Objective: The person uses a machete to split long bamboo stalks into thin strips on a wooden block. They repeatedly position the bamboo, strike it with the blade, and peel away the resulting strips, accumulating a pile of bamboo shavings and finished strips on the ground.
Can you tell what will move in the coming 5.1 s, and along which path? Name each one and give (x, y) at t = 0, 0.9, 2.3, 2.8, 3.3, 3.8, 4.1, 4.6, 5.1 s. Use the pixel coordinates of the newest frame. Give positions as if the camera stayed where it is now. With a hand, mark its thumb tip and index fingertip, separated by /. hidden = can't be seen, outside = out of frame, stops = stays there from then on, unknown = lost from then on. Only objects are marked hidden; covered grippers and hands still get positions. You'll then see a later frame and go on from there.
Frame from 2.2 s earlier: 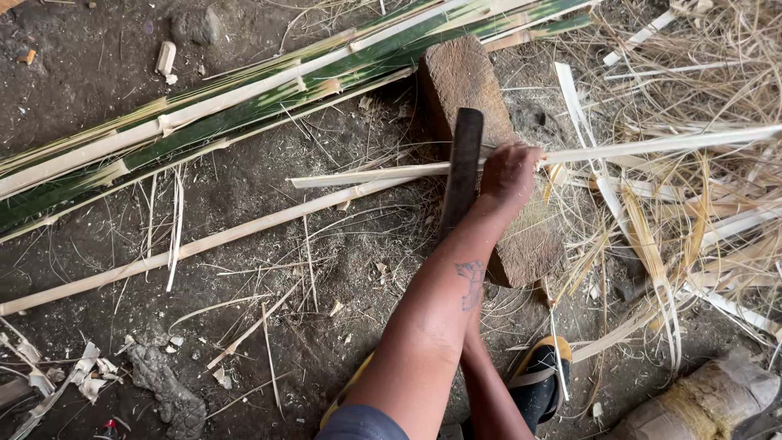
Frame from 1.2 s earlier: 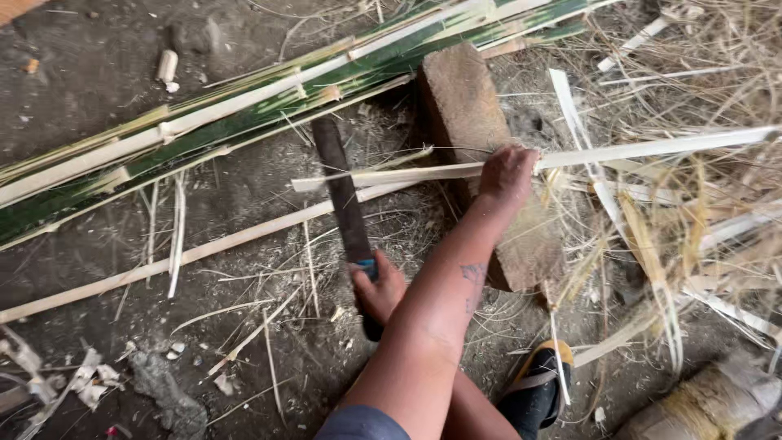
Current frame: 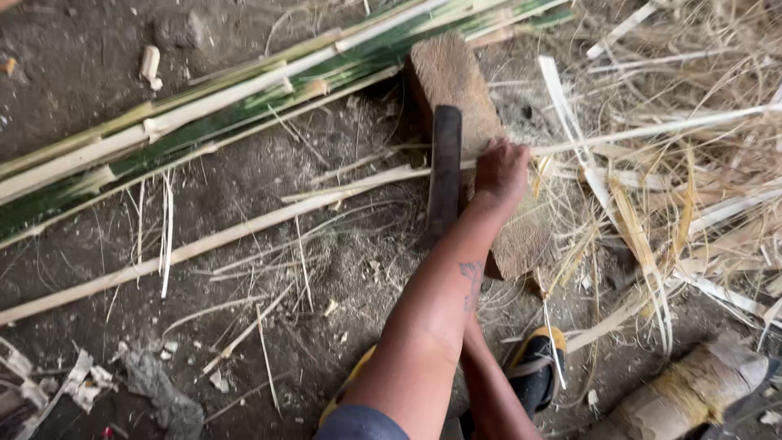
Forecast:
machete with dark handle and blue collar: (444, 202) (436, 204) (417, 211) (363, 222) (459, 188) (380, 211) (310, 235) (509, 263) (527, 301)
long pale bamboo strip: (535, 152) (533, 153) (530, 142) (535, 138) (538, 138) (531, 133) (548, 135) (638, 137) (663, 153)
left hand: (514, 156)/(515, 162) (522, 154)/(524, 161) (520, 149)/(517, 140) (522, 149)/(523, 134) (523, 145)/(523, 146) (525, 128)/(521, 139) (539, 132)/(537, 146) (405, 119)/(413, 111) (363, 208)/(370, 194)
right hand: (399, 266)/(402, 263) (356, 276)/(365, 274) (413, 265)/(419, 269) (343, 270)/(354, 272) (410, 258)/(417, 255) (370, 260)/(382, 257) (328, 275)/(340, 263) (479, 304)/(489, 307) (489, 363)/(518, 355)

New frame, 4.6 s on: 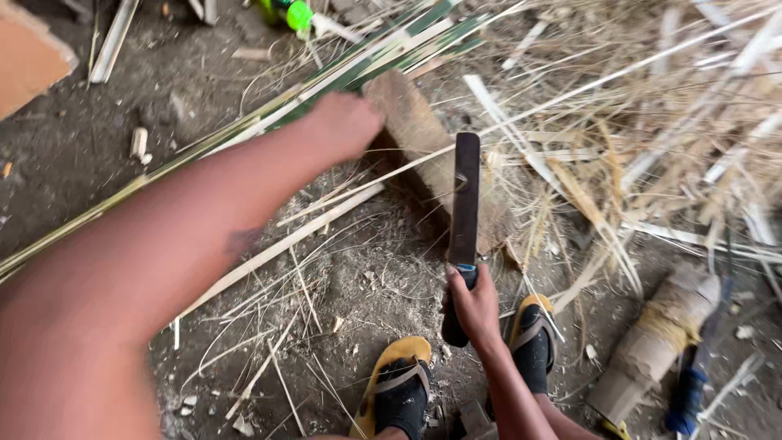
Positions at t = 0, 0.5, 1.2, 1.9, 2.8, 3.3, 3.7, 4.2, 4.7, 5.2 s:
machete with dark handle and blue collar: (463, 232) (484, 259) (504, 263) (439, 260) (420, 280) (497, 239) (513, 210) (466, 231) (447, 235) (456, 234)
long pale bamboo strip: (525, 115) (546, 125) (597, 164) (592, 162) (582, 165) (556, 156) (536, 155) (492, 181) (464, 186) (436, 197)
thin flexible yellowish bamboo peel: hidden hidden hidden hidden (453, 208) (434, 199) (402, 191) (345, 238) (317, 226) (268, 274)
left hand: (356, 135)/(361, 129) (333, 221)/(336, 208) (389, 251)/(380, 254) (367, 262)/(364, 266) (337, 262)/(333, 265) (305, 272)/(303, 274) (287, 276)/(287, 271) (333, 256)/(326, 260) (323, 247)/(316, 250) (292, 265)/(288, 268)
right hand: (448, 270)/(457, 273) (469, 319)/(490, 307) (494, 325)/(519, 315) (462, 310)/(483, 312) (461, 316)/(484, 308) (477, 288)/(504, 287) (494, 265)/(523, 280) (478, 272)/(502, 272) (463, 277)/(486, 269) (454, 287)/(478, 283)

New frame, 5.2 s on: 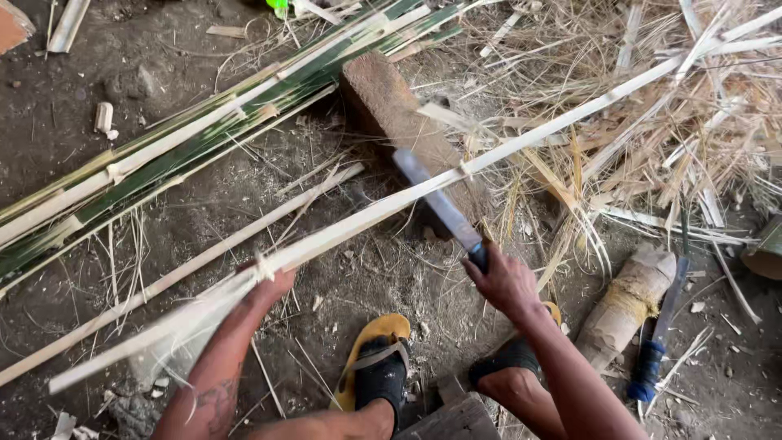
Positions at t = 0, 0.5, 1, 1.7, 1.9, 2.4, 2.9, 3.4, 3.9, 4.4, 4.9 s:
machete with dark handle and blue collar: (452, 220) (444, 217) (475, 211) (441, 227) (493, 195) (469, 217) (488, 204) (505, 205) (492, 199) (481, 209) (425, 250)
long pale bamboo strip: (430, 186) (420, 188) (396, 210) (396, 201) (396, 194) (386, 213) (390, 208) (406, 205) (396, 201) (391, 205) (382, 228)
thin flexible yellowish bamboo peel: (265, 266) (259, 256) (285, 223) (256, 210) (252, 195) (228, 242) (239, 236) (251, 228) (244, 233) (241, 227) (223, 252)
left hand: (285, 259)/(280, 263) (290, 262)/(279, 250) (317, 251)/(303, 237) (361, 222)/(348, 214) (308, 233)/(296, 247) (255, 257)/(247, 269) (286, 251)/(276, 247) (305, 236)/(304, 236) (274, 258)/(273, 250) (303, 238)/(300, 244) (297, 250)/(292, 257)
right hand: (453, 270)/(474, 266) (450, 271)/(471, 273) (474, 252)/(495, 259) (453, 271)/(474, 276) (478, 252)/(502, 253) (462, 263)/(484, 266) (496, 244)/(516, 252) (496, 249)/(516, 258) (488, 250)/(510, 259) (477, 261)/(498, 266) (452, 285)/(470, 283)

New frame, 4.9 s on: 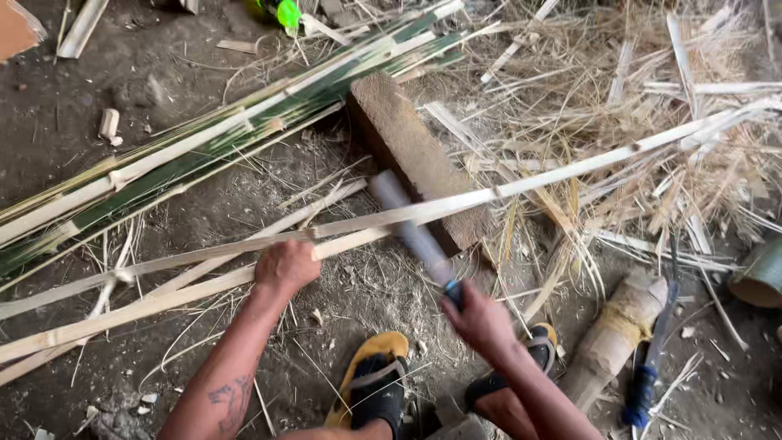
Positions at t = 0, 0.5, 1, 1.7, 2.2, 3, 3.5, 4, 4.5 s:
machete with dark handle and blue collar: (428, 253) (460, 214) (469, 223) (494, 219) (471, 233) (520, 218) (529, 218) (512, 220) (503, 224)
long pale bamboo strip: (385, 230) (364, 204) (378, 210) (380, 221) (360, 238) (339, 241) (327, 248) (302, 266) (295, 268)
thin flexible yellowish bamboo peel: (226, 251) (221, 201) (228, 187) (234, 202) (203, 221) (48, 373) (130, 132) (223, 19) (219, 19)
left hand: (299, 250)/(295, 257) (251, 243)/(249, 244) (299, 244)/(293, 244) (339, 242)/(334, 233) (309, 249)/(301, 253) (314, 265)/(307, 250) (329, 253)/(322, 251) (340, 245)/(331, 252) (320, 259)/(312, 265)
right hand: (455, 288)/(472, 287) (465, 267)/(491, 268) (460, 282)/(484, 276) (480, 264)/(503, 270) (480, 277)/(498, 282) (501, 275)/(524, 281) (513, 267)/(533, 270) (506, 269)/(525, 271) (501, 274)/(522, 271)

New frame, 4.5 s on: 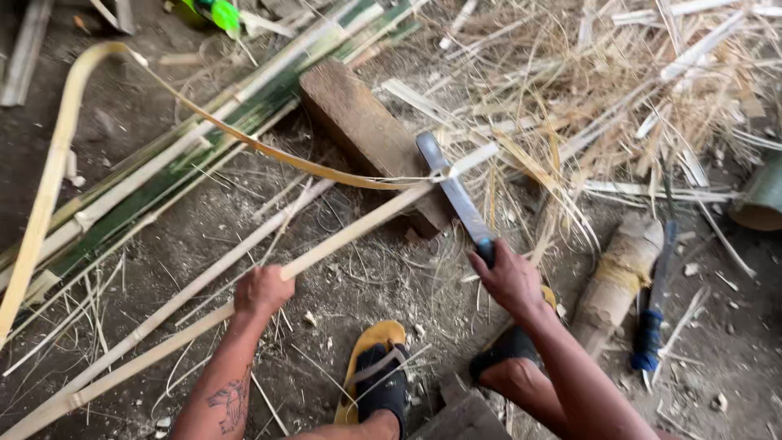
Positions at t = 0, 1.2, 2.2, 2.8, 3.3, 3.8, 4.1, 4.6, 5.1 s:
machete with dark handle and blue collar: (466, 211) (436, 207) (462, 246) (461, 252) (460, 254) (462, 244) (495, 254) (461, 247) (459, 247)
long pale bamboo strip: (257, 293) (235, 236) stops
thin flexible yellowish bamboo peel: (137, 57) (103, 51) (214, 113) (225, 127) (257, 177) (308, 188) (293, 296) (265, 309) (243, 305)
left hand: (293, 276)/(287, 283) (292, 156)/(287, 139) (420, 239)/(414, 233) (414, 245)/(413, 244) (380, 210)/(389, 201) (312, 183)/(309, 189) (423, 220)/(425, 227) (404, 261)/(406, 267) (398, 224)/(403, 234)
right hand: (470, 262)/(492, 256) (432, 237)/(434, 256) (452, 288)/(461, 292) (452, 293)/(458, 304) (449, 290)/(450, 301) (451, 280)/(452, 293) (468, 282)/(468, 293) (451, 281)/(457, 290) (447, 286)/(453, 300)

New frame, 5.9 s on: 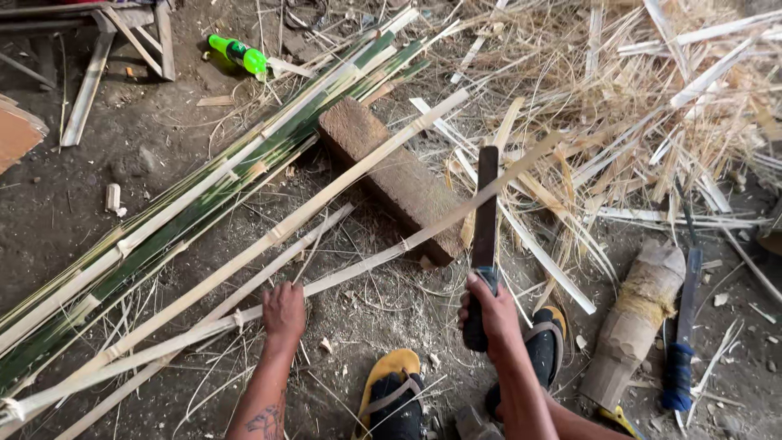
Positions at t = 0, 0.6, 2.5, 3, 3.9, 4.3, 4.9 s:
machete with dark handle and blue collar: (484, 244) (469, 262) (469, 269) (431, 278) (476, 256) (481, 257) (475, 199)
long pale bamboo strip: (238, 264) (238, 264) (238, 264) (316, 217) (415, 226) (459, 209) (481, 152)
thin flexible yellowish bamboo peel: (275, 303) (266, 335) hidden hidden hidden hidden hidden
left hand: (294, 294)/(297, 289) (418, 278)/(419, 281) (372, 219)/(380, 195) (370, 198)/(365, 180) (430, 235)/(410, 193) (333, 302)/(331, 297) (322, 291)/(290, 247)
right hand: (471, 277)/(474, 289) (464, 316)/(474, 322) (457, 300)/(466, 316) (435, 318)/(422, 326) (469, 285)/(465, 296) (462, 290)/(470, 296) (509, 242)/(529, 220)

